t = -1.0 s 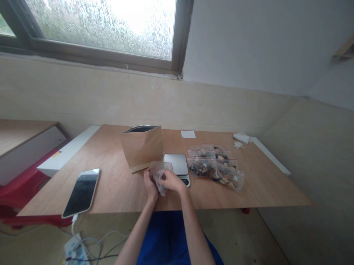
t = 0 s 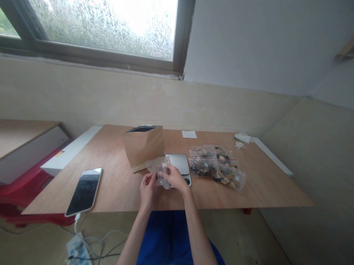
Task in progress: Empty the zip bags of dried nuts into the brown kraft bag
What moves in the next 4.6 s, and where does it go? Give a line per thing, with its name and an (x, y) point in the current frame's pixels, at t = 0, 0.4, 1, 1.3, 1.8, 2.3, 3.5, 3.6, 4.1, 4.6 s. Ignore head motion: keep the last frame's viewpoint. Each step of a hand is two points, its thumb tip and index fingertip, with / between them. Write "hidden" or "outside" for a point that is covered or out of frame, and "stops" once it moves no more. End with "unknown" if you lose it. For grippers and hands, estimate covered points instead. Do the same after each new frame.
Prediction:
clear zip bag: (158, 172) (156, 171) (154, 172) (154, 171) (154, 172) (154, 173) (158, 181) (155, 181) (148, 183) (145, 180)
handful of dried nuts: (165, 170) (166, 167) (162, 135) (144, 114) (137, 127) hidden hidden hidden hidden hidden
left hand: (156, 174)/(154, 175) (154, 175)/(154, 176) (152, 176)/(154, 175) (152, 175)/(155, 174) (152, 176)/(155, 174) (153, 176)/(155, 175) (154, 172)/(153, 173) (151, 170)/(150, 174) (144, 176)/(133, 168) (154, 178)/(152, 167)
right hand: (159, 172)/(157, 169) (163, 166)/(163, 166) (161, 130)/(160, 129) (142, 111)/(141, 110) (135, 129)/(132, 129) (139, 129)/(136, 125) (161, 173)/(165, 166) (156, 185)/(162, 173) (190, 166)/(187, 163) (203, 160)/(203, 155)

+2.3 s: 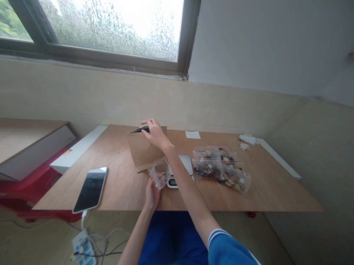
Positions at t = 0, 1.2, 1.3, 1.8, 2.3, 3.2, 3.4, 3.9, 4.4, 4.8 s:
clear zip bag: (159, 173) (164, 181) (161, 181) (154, 183) (151, 179) (153, 175) stops
clear zip bag: (207, 166) (207, 166) (207, 166) (207, 166) (205, 166) (208, 158) (189, 163) (174, 169) (177, 172) (184, 168)
left hand: (156, 176)/(159, 175) (158, 172)/(157, 173) (155, 170)/(154, 174) (148, 176)/(137, 168) (157, 178)/(155, 167) (171, 170)/(171, 166) (185, 169)/(186, 171) (174, 165)/(175, 173) (179, 170)/(175, 178) (166, 166)/(164, 176)
right hand: (144, 129)/(141, 126) (165, 173)/(169, 166) (160, 185)/(166, 173) (193, 167)/(190, 164) (206, 161)/(207, 156) (213, 158)/(211, 159) (194, 160)/(193, 162) (175, 169)/(174, 170) (178, 169)/(179, 174) (197, 163)/(198, 167)

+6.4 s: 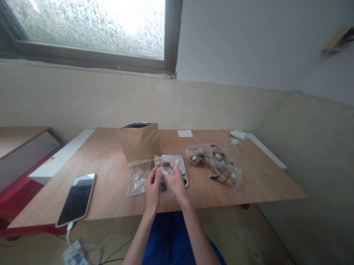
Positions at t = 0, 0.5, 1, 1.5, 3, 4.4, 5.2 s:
clear zip bag: (165, 174) (153, 168) (147, 164) (148, 165) (146, 167) (145, 166) (148, 167)
handful of dried nuts: (166, 169) (168, 162) (160, 130) (138, 124) hidden hidden hidden
left hand: (159, 170)/(159, 165) (144, 167)/(148, 164) (143, 170)/(146, 165) (143, 170)/(146, 164) (144, 171)/(145, 163) (144, 169)/(148, 164) (141, 168)/(147, 162)
right hand: (161, 168)/(161, 161) (165, 163)/(165, 159) (157, 130)/(158, 127) (136, 125)/(134, 124) (142, 172)/(142, 168) (144, 168)/(144, 165) (150, 158)/(146, 157)

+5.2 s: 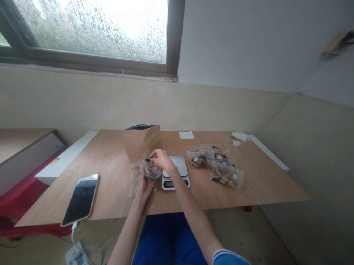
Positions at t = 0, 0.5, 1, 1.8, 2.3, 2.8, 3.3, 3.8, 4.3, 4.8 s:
handful of dried nuts: (148, 160) (132, 120) (136, 128) hidden hidden hidden hidden hidden hidden hidden
handful of dried nuts: hidden hidden hidden hidden (148, 170) (146, 173) (149, 170) (156, 159) (147, 117) (144, 124)
right hand: (152, 159)/(148, 158) (136, 120)/(132, 119) (139, 128)/(136, 131) (150, 156)/(150, 159) (147, 178)/(147, 178) (146, 179)/(149, 179) (147, 175)/(146, 173) (152, 163)/(151, 164) (149, 119)/(144, 116) (147, 127)/(144, 124)

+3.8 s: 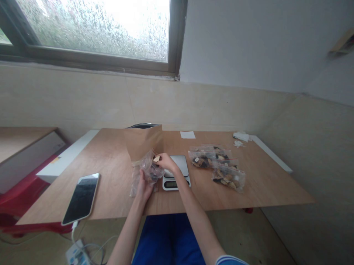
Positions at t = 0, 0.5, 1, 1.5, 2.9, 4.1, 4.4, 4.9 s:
handful of dried nuts: (157, 159) (148, 116) (145, 123) hidden hidden hidden hidden hidden
handful of dried nuts: hidden hidden hidden hidden hidden (151, 178) (154, 172) (153, 146)
right hand: (153, 162)/(152, 163) (150, 118)/(145, 115) (148, 126)/(145, 123) (147, 126)/(142, 125) (156, 185)/(151, 184) (149, 184)/(149, 184) (152, 175)/(148, 175) (152, 146)/(150, 141)

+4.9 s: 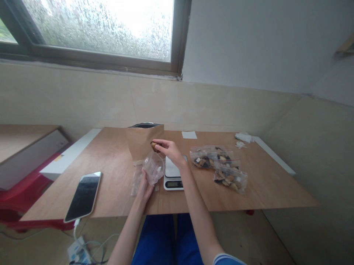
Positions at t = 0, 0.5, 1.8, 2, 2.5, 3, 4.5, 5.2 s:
clear zip bag: (153, 169) (154, 168) (172, 173) (172, 175) (147, 176) (146, 178) (143, 179) (143, 179)
clear zip bag: (203, 158) (203, 158) (203, 158) (203, 158) (201, 158) (203, 159) (175, 168) (164, 174)
handful of dried nuts: (154, 146) (145, 120) hidden hidden hidden hidden hidden hidden
left hand: (144, 168)/(152, 162) (144, 168)/(154, 163) (165, 169)/(166, 172) (166, 168)/(166, 173) (140, 166)/(136, 165) (156, 178)/(154, 170) (162, 172)/(157, 181) (154, 170)/(164, 165)
right hand: (154, 145)/(151, 140) (147, 122)/(141, 117) (179, 156)/(176, 157) (182, 156)/(179, 156) (203, 152)/(201, 149) (206, 154)/(204, 154) (190, 165)/(191, 169) (179, 165)/(180, 164)

